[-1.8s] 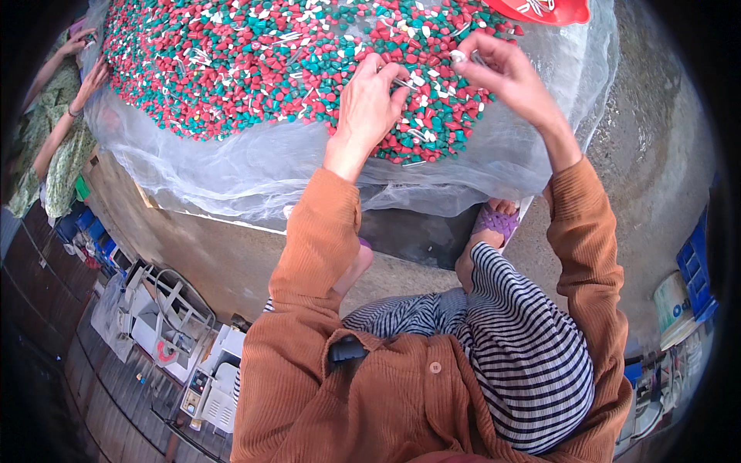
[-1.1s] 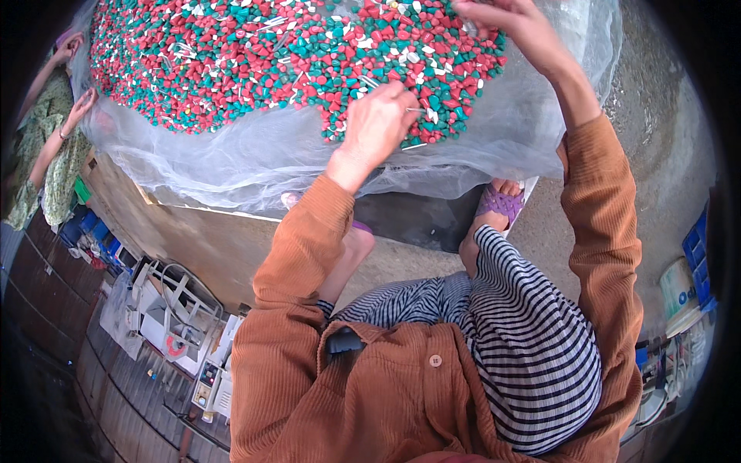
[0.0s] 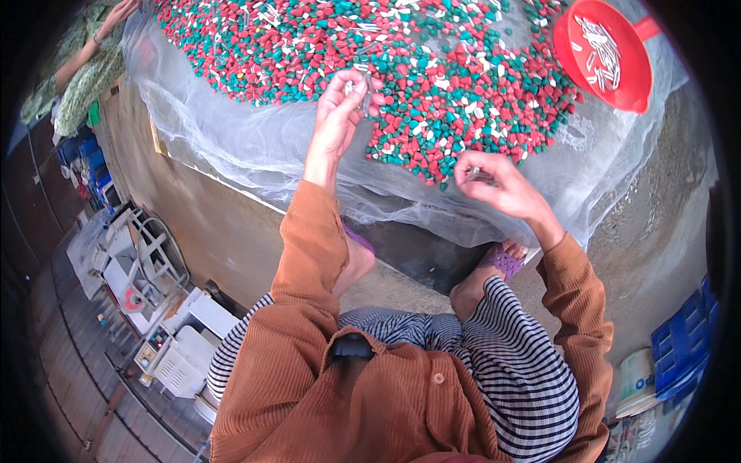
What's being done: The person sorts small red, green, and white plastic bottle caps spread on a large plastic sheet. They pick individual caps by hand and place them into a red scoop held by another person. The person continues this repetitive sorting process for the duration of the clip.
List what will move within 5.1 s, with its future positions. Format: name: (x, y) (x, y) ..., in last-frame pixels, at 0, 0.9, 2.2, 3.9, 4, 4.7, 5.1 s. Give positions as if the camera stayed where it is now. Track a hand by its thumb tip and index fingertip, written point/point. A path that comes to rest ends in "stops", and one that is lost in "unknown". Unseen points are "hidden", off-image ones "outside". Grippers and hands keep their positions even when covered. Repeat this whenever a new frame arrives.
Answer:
bunch of silver metal clips: (364, 93) (367, 68) (413, 21) hidden hidden hidden hidden
bunch of silver metal clips: (476, 175) hidden hidden (642, 46) (642, 46) hidden hidden
pile of red, green and white plastic pieces: (376, 58) (376, 58) (376, 58) (376, 58) (376, 58) (345, 19) (341, 26)
left hand: (358, 84)/(366, 78) (439, 65)/(425, 53) (404, 1)/outside unknown
right hand: (465, 187)/(464, 184) (517, 62)/(519, 39) (559, 2)/outside (633, 41)/(640, 39) (639, 41)/(647, 38) (650, 139)/(670, 98) (521, 152)/(527, 146)

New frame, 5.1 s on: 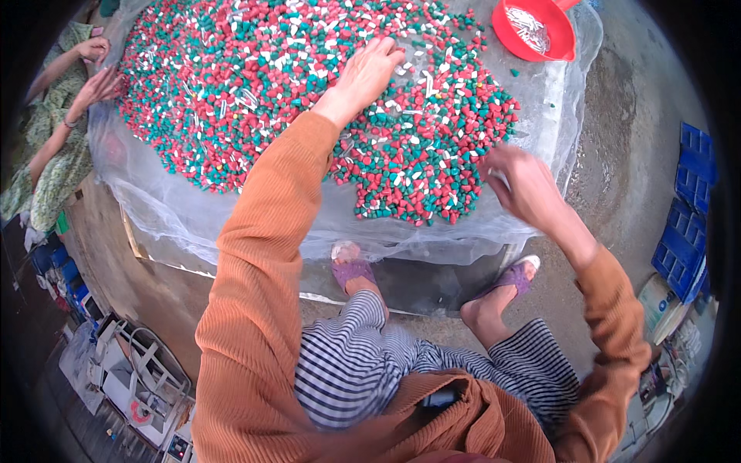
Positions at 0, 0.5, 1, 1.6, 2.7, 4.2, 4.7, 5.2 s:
bunch of silver metal clips: hidden (403, 99) hidden hidden (387, 86) hidden (340, 96) hidden
left hand: (387, 71)/(400, 61) (399, 104)/(409, 96) (408, 123)/(400, 111) (389, 119)/(399, 116) (410, 101)/(398, 95) (308, 144)/(316, 143) (344, 98)/(338, 89) (323, 88)/(332, 97)
right hand: (486, 171)/(489, 164) (457, 90)/(458, 85) (550, 95)/(546, 105) (435, 75)/(446, 73) (575, 174)/(578, 179) (351, 122)/(330, 101) (367, 136)/(383, 129) (385, 90)/(388, 89)

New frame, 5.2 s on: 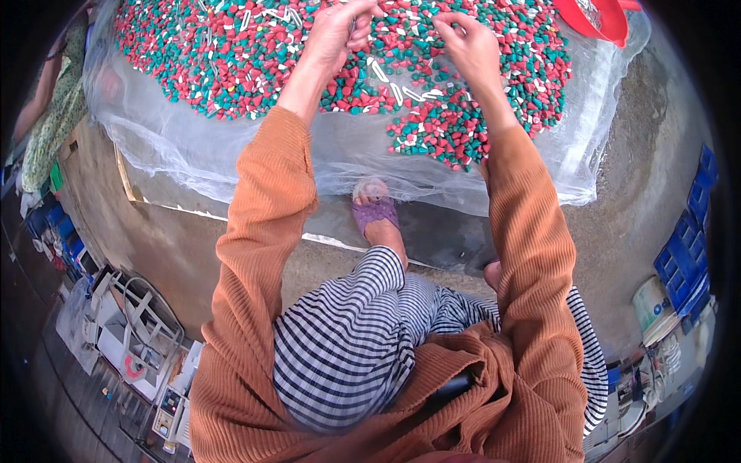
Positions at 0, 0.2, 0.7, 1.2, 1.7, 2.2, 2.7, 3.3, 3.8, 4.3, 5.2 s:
bunch of silver metal clips: hidden hidden hidden (377, 69) (395, 95) (371, 60) (393, 129) (383, 78) (491, 81) hidden hidden
pile of red, green and white plastic pieces: (342, 52) (342, 52) (342, 52) (342, 52) (342, 52) (342, 52) (342, 52) (342, 52) (342, 52) (359, 12) (359, 17)
left hand: (376, 5)/(384, 17) (392, 30)/(396, 39) (383, 75)/(388, 64) (385, 49)/(386, 58) (397, 97)/(396, 88) (388, 64)/(372, 60) (406, 134)/(402, 130) (403, 80)/(402, 69) (468, 104)/(482, 91) (521, 13)/outside outside
right hand: (440, 23)/(441, 23) (428, 22)/(434, 19) (454, 91)/(453, 85) (494, 92)/(485, 85) (445, 97)/(443, 89) (467, 78)/(470, 74) (443, 101)/(443, 96) (439, 106)/(439, 102) (510, 64)/(491, 53) (605, 6)/(615, 2) outside

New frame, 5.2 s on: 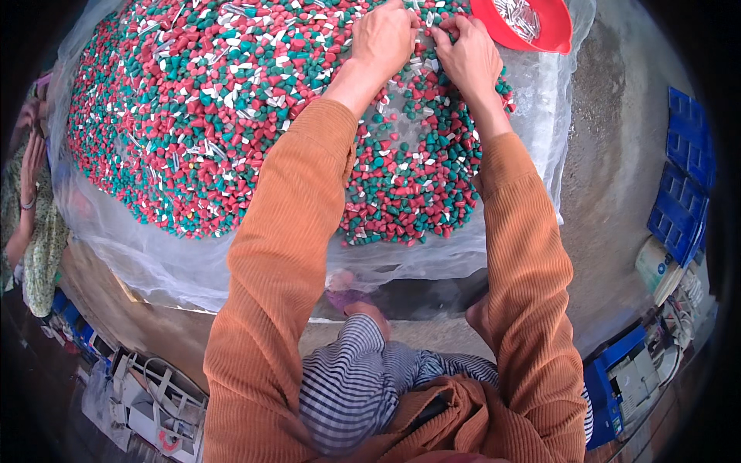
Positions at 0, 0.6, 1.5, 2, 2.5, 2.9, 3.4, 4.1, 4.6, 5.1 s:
bunch of silver metal clips: hidden hidden hidden hidden hidden (301, 154) (338, 168) (294, 189) hidden hidden
pile of red, green and white plastic pieces: (272, 116) (272, 116) (272, 116) (256, 162) (266, 231) stops
left hand: (421, 29)/(412, 23) (579, 232)/(591, 233) (306, 114)/(314, 92) (409, 177)/(402, 135) (329, 185)/(327, 175) (306, 162)/(314, 150) (335, 177)/(323, 162) (302, 188)/(315, 180) (341, 181)/(337, 171) (310, 106)/(315, 78)
right hand: (433, 33)/(449, 25) (420, 21)/(435, 17) (558, 29)/(569, 22) (478, 104)/(476, 94) (384, 144)/(382, 133) (377, 132)/(384, 127) (354, 163)/(351, 156) (398, 192)/(414, 181) (392, 200)/(396, 185) (391, 79)/(385, 68)

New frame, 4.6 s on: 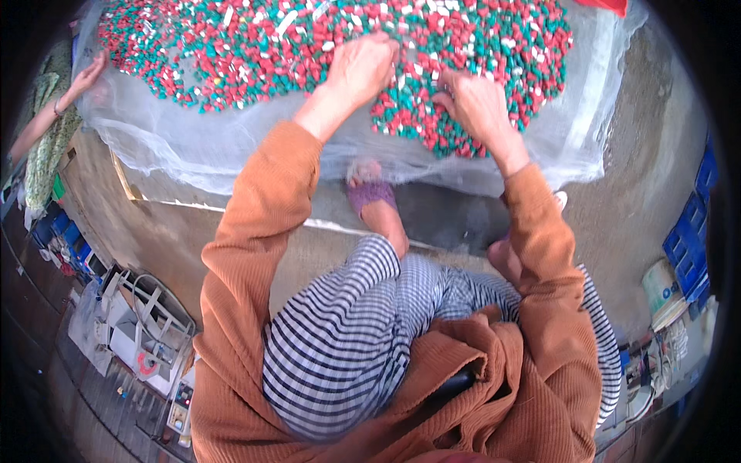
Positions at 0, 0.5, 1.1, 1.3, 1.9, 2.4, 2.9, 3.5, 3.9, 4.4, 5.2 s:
bunch of silver metal clips: hidden hidden outside outside (321, 22) hidden hidden hidden hidden hidden hidden
bunch of silver metal clips: hidden hidden (485, 23) outside (424, 43) (492, 47) hidden hidden hidden hidden hidden
pile of red, green and white plastic pieces: (330, 44) (330, 44) (330, 44) (330, 44) (330, 44) (330, 44) (330, 44) (330, 44) (329, 20) (323, 37) (323, 37)
left hand: (388, 69)/(386, 58) outside (365, 1)/outside outside outside (382, 62)/(384, 55) (403, 36)/(390, 24) (341, 27)/(353, 10) (392, 48)/(354, 5) (377, 59)/(384, 48) (450, 112)/(447, 102)
right hand: (438, 97)/(445, 83) outside (460, 20)/(460, 15) (418, 7)/(426, 1) (427, 44)/(436, 30) (498, 31)/(481, 31) (455, 37)/(441, 53) unknown

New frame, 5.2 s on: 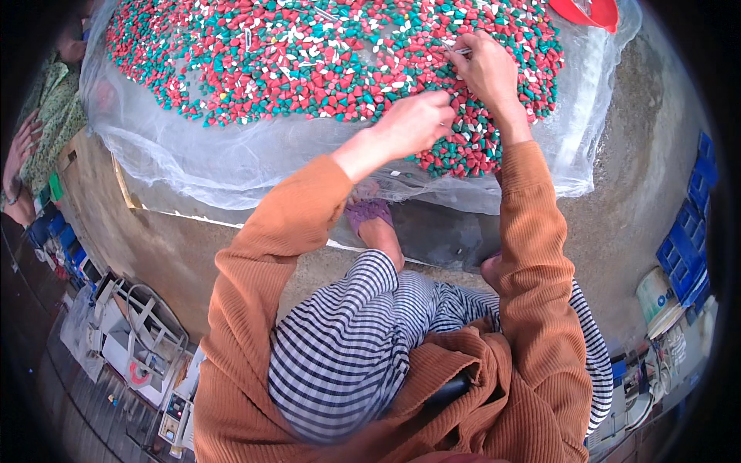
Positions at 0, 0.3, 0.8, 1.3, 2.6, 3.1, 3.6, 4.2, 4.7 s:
bunch of silver metal clips: (460, 51) (537, 54) (485, 60) hidden hidden hidden hidden hidden hidden
left hand: (448, 132)/(445, 122) (317, 83)/(328, 68) (398, 114)/(411, 90) (352, 68)/(346, 65) (352, 26)/(349, 24) outside (345, 76)/(346, 68) (375, 103)/(371, 82) (301, 78)/(302, 69)
right hand: (447, 53)/(461, 46) (539, 51)/(518, 36) (493, 42)/(475, 31) (362, 65)/(371, 62) (423, 62)/(425, 56) unknown

